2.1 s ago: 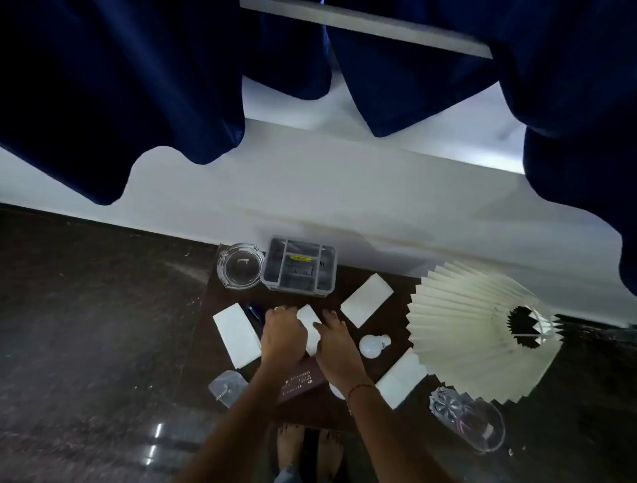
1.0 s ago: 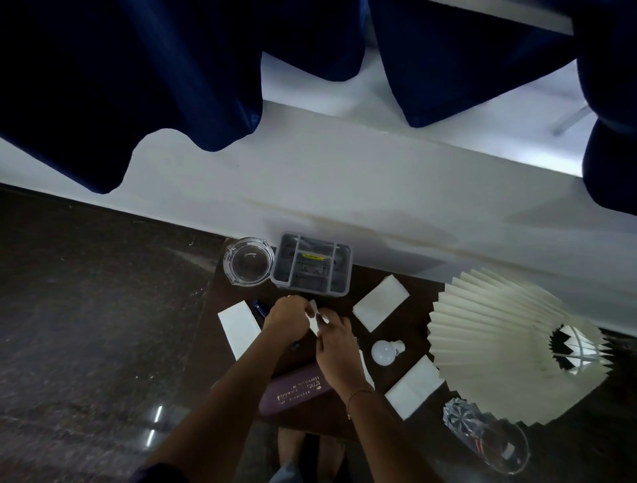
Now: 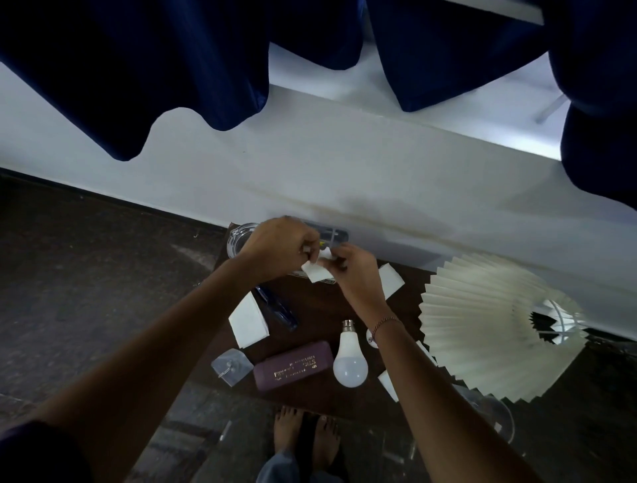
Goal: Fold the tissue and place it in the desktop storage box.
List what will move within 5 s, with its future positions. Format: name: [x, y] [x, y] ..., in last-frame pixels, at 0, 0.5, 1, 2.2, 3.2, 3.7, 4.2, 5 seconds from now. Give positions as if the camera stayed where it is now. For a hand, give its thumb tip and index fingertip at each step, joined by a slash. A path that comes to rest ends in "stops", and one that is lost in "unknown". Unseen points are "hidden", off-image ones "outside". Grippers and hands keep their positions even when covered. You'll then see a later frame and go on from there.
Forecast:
white folded tissue: [318, 267] [314, 228] [325, 216] [315, 224] stops
white folded tissue: [390, 280] [390, 280] [390, 280] [382, 275] [385, 284] [372, 273] [353, 254] [348, 252]
left hand: [308, 251]/[315, 256] [310, 231]/[313, 226] [312, 206]/[312, 209] [367, 272]/[371, 261] [376, 281]/[374, 291] [365, 273]/[360, 259] [347, 250]/[339, 237] [333, 242]/[349, 251]
right hand: [321, 260]/[325, 254] [327, 223]/[324, 216] [336, 215]/[331, 218] [390, 267]/[397, 259] [381, 295]/[382, 286] [371, 278]/[379, 270] [365, 250]/[371, 247] [366, 237]/[335, 245]

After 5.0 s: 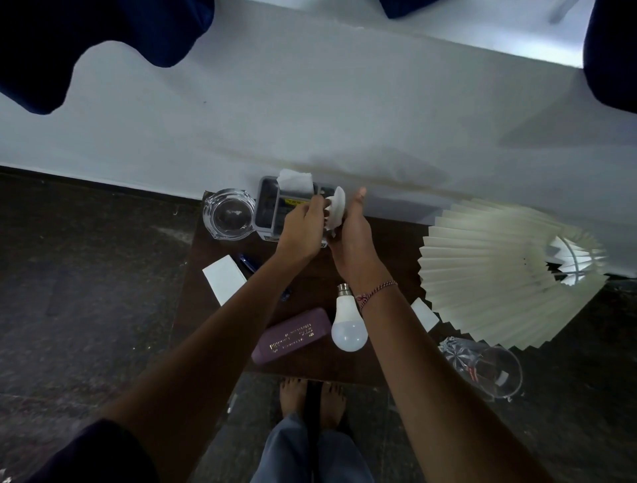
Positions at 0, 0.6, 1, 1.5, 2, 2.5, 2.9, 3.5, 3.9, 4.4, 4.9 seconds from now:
white folded tissue: [424, 315] [424, 315] [424, 315] [415, 331] [416, 329] [409, 333] [401, 320] [318, 237] [272, 183] [269, 186] [262, 191]
left hand: [319, 199]/[338, 208] [328, 214]/[338, 228] [365, 279]/[373, 269] [394, 313]/[398, 317] [394, 337]/[405, 322] [399, 338]/[402, 331] [397, 313]/[397, 314] [308, 249]/[298, 237] [264, 197]/[256, 197] [272, 207]/[261, 197] [216, 209]/[222, 207]
right hand: [356, 190]/[322, 203] [366, 208]/[330, 219] [418, 272]/[384, 264] [420, 333]/[409, 325] [424, 335]/[407, 332] [422, 342]/[405, 341] [409, 332]/[407, 326] [314, 250]/[325, 231] [287, 204]/[297, 197] [279, 181]/[264, 197] [276, 201]/[265, 203]

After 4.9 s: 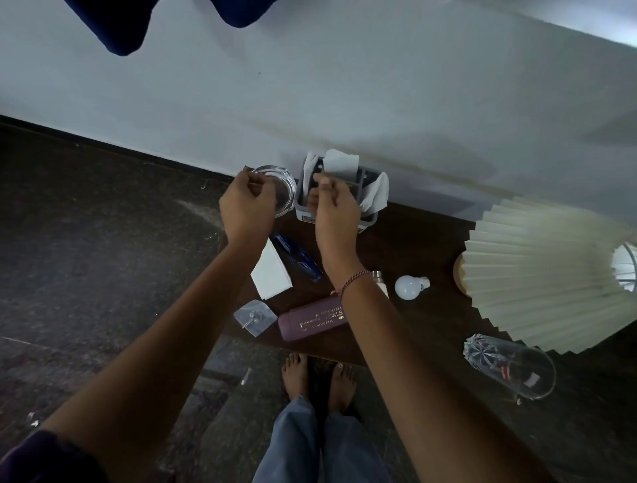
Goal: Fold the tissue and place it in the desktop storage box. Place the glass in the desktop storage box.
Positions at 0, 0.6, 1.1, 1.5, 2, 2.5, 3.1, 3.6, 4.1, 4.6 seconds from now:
white folded tissue: [271, 272] [260, 261] [245, 244] [247, 222] [317, 202] [346, 191] [336, 206] [332, 212] stops
left hand: [263, 184]/[267, 183] [240, 258]/[243, 256] [239, 252]/[236, 243] [220, 219]/[228, 212] [302, 196]/[290, 178] [334, 199]/[325, 192] [327, 206]/[323, 190] [313, 208]/[314, 198] [323, 242]/[326, 235] [362, 284]/[367, 278]
right hand: [325, 181]/[312, 182] [267, 269]/[265, 262] [251, 255]/[246, 254] [244, 247]/[257, 220] [328, 208]/[339, 184] [337, 211]/[355, 186] [343, 208]/[340, 192] [346, 210]/[345, 190] [355, 231]/[351, 216] [392, 272]/[382, 259]

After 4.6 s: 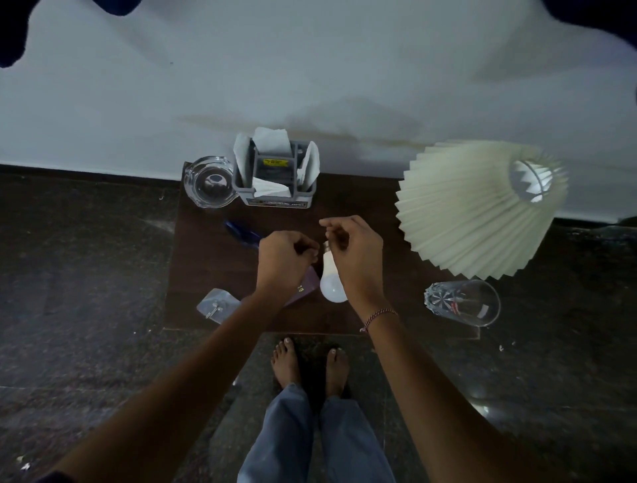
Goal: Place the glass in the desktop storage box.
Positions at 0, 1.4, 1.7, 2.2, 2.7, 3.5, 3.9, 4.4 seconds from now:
clear drinking glass: [463, 302] [472, 301] [472, 300] [465, 300] [443, 315] [288, 241] [227, 186] [199, 158]
left hand: [310, 249]/[315, 243] [456, 296]/[451, 300] [475, 300]/[465, 301] [467, 297]/[456, 300] [431, 322]/[429, 327] [249, 253]/[249, 261] [178, 191]/[178, 200] [154, 154]/[149, 157]
right hand: [334, 232]/[324, 221] [500, 304]/[510, 295] [494, 307]/[514, 302] [489, 306]/[493, 303] [470, 319]/[471, 314] [300, 234]/[305, 228] [233, 168]/[236, 170] [204, 139]/[208, 139]

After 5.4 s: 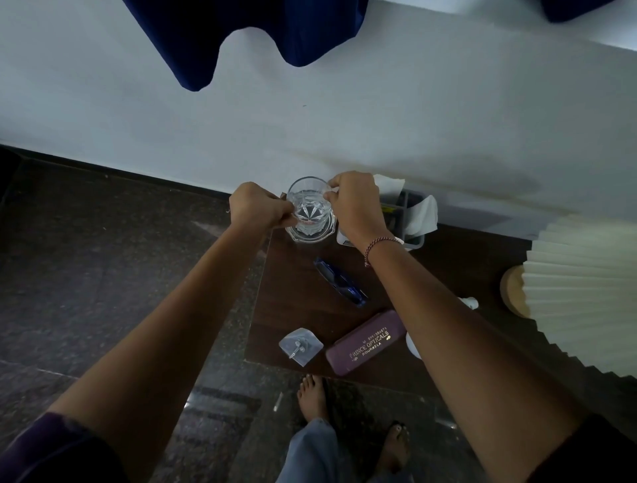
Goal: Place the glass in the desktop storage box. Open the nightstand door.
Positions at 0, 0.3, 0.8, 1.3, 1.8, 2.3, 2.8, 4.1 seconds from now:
dark wooden nightstand door: hidden hidden hidden hidden [330, 409] [328, 389] [322, 384] [290, 409]
dark wooden nightstand door: hidden hidden hidden hidden [498, 451] [483, 419] [474, 424] [485, 451]
left hand: [295, 210]/[288, 214] [293, 198]/[290, 204] [357, 272]/[359, 267] [382, 362]/[384, 361] [407, 427]/[406, 437] [406, 410]/[406, 407] [382, 405]/[364, 402] outside/[319, 480]
right hand: [326, 191]/[332, 192] [332, 183]/[336, 175] [375, 251]/[371, 239] [405, 344]/[396, 339] [437, 426]/[423, 422] [407, 402]/[399, 394] [420, 410]/[399, 419] outside

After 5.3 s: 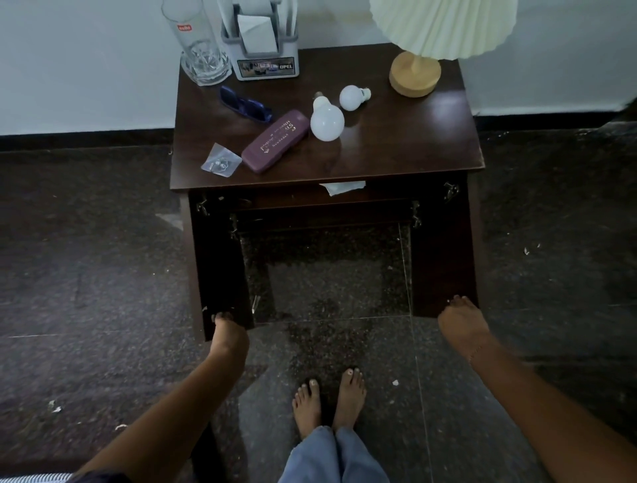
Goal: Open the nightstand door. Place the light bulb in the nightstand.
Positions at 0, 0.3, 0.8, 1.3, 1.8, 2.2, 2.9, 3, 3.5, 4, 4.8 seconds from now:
large white light bulb: [326, 119] [326, 119] [326, 119] [328, 121] [332, 121] [337, 155] [320, 215] [320, 220] [313, 205] [306, 184] [304, 178]
dark wooden nightstand door: [446, 249] [452, 249] [458, 240] stops
left hand: [232, 339]/[232, 321] [233, 333]/[231, 312] [341, 244]/[330, 211] [331, 137]/[321, 136] [328, 139]/[330, 126] [325, 183]/[320, 163] [308, 230]/[306, 226] [310, 231]/[305, 230] [310, 214]/[301, 211] [303, 194]/[294, 188] [306, 203]/[293, 188]
right hand: [449, 316]/[445, 306] [460, 315]/[455, 310] [367, 229]/[362, 213] [349, 130]/[354, 109] [346, 127]/[351, 109] [352, 170]/[357, 147] [326, 231]/[337, 210] [326, 238]/[335, 217] [320, 220]/[325, 203] [313, 198]/[318, 181] [318, 202]/[317, 190]

